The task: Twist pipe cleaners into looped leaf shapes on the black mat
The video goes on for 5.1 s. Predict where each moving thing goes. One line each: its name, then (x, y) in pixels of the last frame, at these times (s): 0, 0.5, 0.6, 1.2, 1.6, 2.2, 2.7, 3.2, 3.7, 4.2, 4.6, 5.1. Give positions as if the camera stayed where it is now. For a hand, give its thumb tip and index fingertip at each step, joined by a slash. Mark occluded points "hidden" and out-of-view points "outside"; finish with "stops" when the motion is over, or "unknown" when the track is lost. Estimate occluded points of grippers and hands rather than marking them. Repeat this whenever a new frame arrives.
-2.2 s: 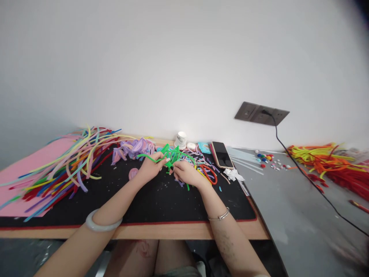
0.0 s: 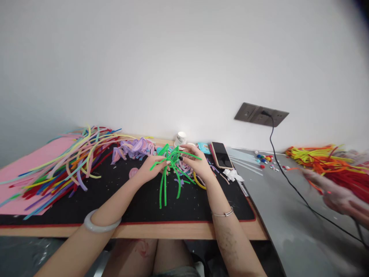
green pipe cleaner bunch: (171, 163) (166, 161) (166, 161) (170, 163) (174, 160) (174, 156) (171, 154) (172, 156) (176, 157) (171, 151) (180, 150) (185, 154)
left hand: (172, 162)/(169, 167) (166, 156)/(167, 159) (166, 156)/(166, 159) (168, 157)/(170, 156) (170, 160)/(171, 162) (170, 155)/(170, 157) (167, 150)/(165, 153) (168, 155)/(165, 156) (168, 156)/(165, 156) (159, 149)/(156, 149) (172, 157)/(170, 158) (178, 168)/(174, 171)
right hand: (183, 158)/(180, 148) (178, 163)/(173, 161) (179, 163)/(174, 161) (182, 157)/(181, 154) (173, 159)/(173, 156) (173, 160)/(174, 156) (173, 166)/(170, 164) (178, 162)/(178, 165) (187, 149)/(181, 155) (186, 151)/(185, 151) (173, 159)/(175, 161) (179, 155)/(179, 159)

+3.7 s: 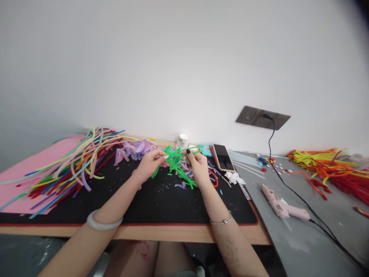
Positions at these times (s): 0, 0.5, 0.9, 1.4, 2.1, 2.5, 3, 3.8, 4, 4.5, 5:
green pipe cleaner bunch: (178, 159) (173, 153) (181, 152) (187, 156) (189, 160) (186, 160) (180, 163) (178, 166) (179, 165) (176, 166) (170, 156)
left hand: (170, 158)/(167, 158) (161, 151)/(158, 151) (174, 159)/(172, 160) (180, 170)/(175, 173) (183, 176)/(177, 183) (174, 164)/(169, 171) (176, 167)/(176, 167) (179, 172)/(176, 178) (179, 168)/(174, 179) (175, 169)/(169, 179) (171, 158)/(171, 167)
right hand: (188, 151)/(182, 157) (188, 153)/(186, 153) (174, 161)/(177, 163) (180, 157)/(181, 161) (184, 154)/(183, 165) (188, 152)/(190, 160) (180, 157)/(183, 163) (176, 161)/(180, 166) (177, 160)/(180, 165) (179, 162)/(181, 165) (181, 157)/(182, 159)

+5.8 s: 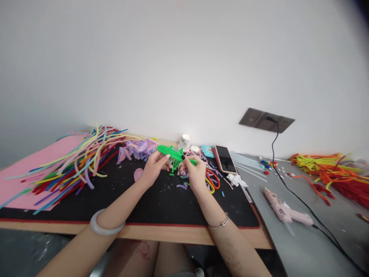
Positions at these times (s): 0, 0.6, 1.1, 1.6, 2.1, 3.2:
green pipe cleaner bunch: (175, 155) (175, 155) (174, 155) (174, 156) (175, 159) (178, 167)
left hand: (172, 156)/(171, 153) (170, 156)/(170, 156) (169, 156)/(169, 155) (168, 156)/(168, 153) (170, 161)/(172, 156) (178, 172)/(175, 178)
right hand: (184, 157)/(185, 160) (185, 157)/(185, 159) (184, 158)/(184, 161) (182, 159)/(182, 162) (186, 158)/(185, 160) (180, 165)/(181, 168)

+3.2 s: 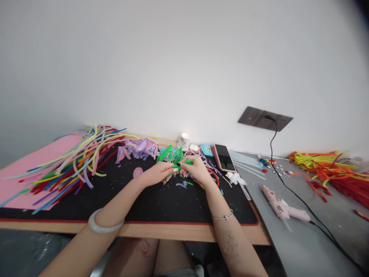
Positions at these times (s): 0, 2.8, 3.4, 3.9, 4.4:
green pipe cleaner bunch: (177, 165) (143, 156) (143, 156) (141, 155) (139, 155)
pale yellow pipe cleaner: hidden hidden (80, 140) (74, 124) (175, 135)
left hand: (177, 170)/(174, 177) (157, 144)/(154, 159) (156, 147)/(154, 159) stops
right hand: (179, 163)/(180, 166) (97, 149)/(99, 145) (107, 149)/(100, 144) (109, 133)/(115, 131) (181, 155)/(183, 151)

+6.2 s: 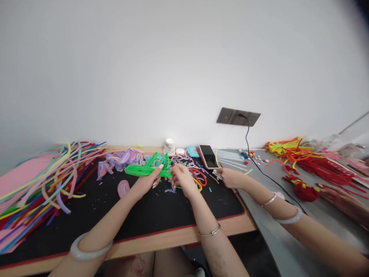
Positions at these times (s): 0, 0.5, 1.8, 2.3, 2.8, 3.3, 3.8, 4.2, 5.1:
green pipe cleaner bunch: (142, 171) (139, 169) (140, 169) (139, 170) (150, 189) (142, 181) (139, 173) (155, 191) (146, 168)
left hand: (162, 167)/(155, 181) (158, 163)/(154, 178) (159, 164)/(155, 176) (160, 164)/(157, 176) (162, 172)/(159, 179) (161, 167)/(158, 180) (160, 165)/(157, 177) (165, 175)/(162, 181) (160, 163)/(161, 175)
right hand: (172, 166)/(173, 172) (160, 165)/(163, 176) (164, 165)/(165, 173) (163, 165)/(165, 174) (163, 167)/(166, 175) (162, 167)/(166, 174) (162, 166)/(165, 175) (162, 172)/(168, 175) (165, 166)/(169, 173)

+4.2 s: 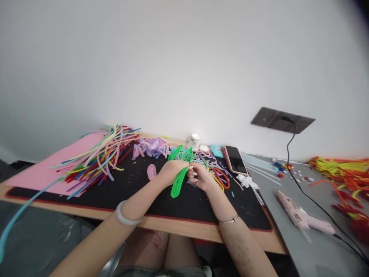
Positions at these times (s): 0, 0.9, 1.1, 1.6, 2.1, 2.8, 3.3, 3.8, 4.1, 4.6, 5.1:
green pipe cleaner bunch: (179, 181) (174, 158) (186, 155) (180, 185) (167, 179) (168, 180) (167, 182) (171, 178) (175, 182) (181, 181) (189, 176)
scissors with yellow and red handles: (217, 175) (217, 175) (217, 175) (217, 175) (217, 175) (219, 177) (236, 175) (217, 191) (213, 196) (218, 195) (225, 195)
left hand: (191, 169)/(186, 173) (188, 155)/(187, 167) (194, 169)/(193, 184) (193, 180)/(195, 185) (179, 166)/(181, 171) (181, 168)/(182, 169) (184, 169)/(184, 171) (187, 165)/(186, 169) (193, 170)/(191, 175) (202, 175)/(196, 179) (209, 176)/(205, 177)
right hand: (188, 165)/(193, 169) (192, 159)/(194, 167) (203, 155)/(204, 163) (195, 172)/(200, 181) (225, 174)/(226, 172) (223, 180)/(225, 183) (220, 182)/(225, 182) (211, 190)/(215, 193) (203, 194)/(208, 199) (207, 194)/(219, 202) (215, 193)/(227, 204)

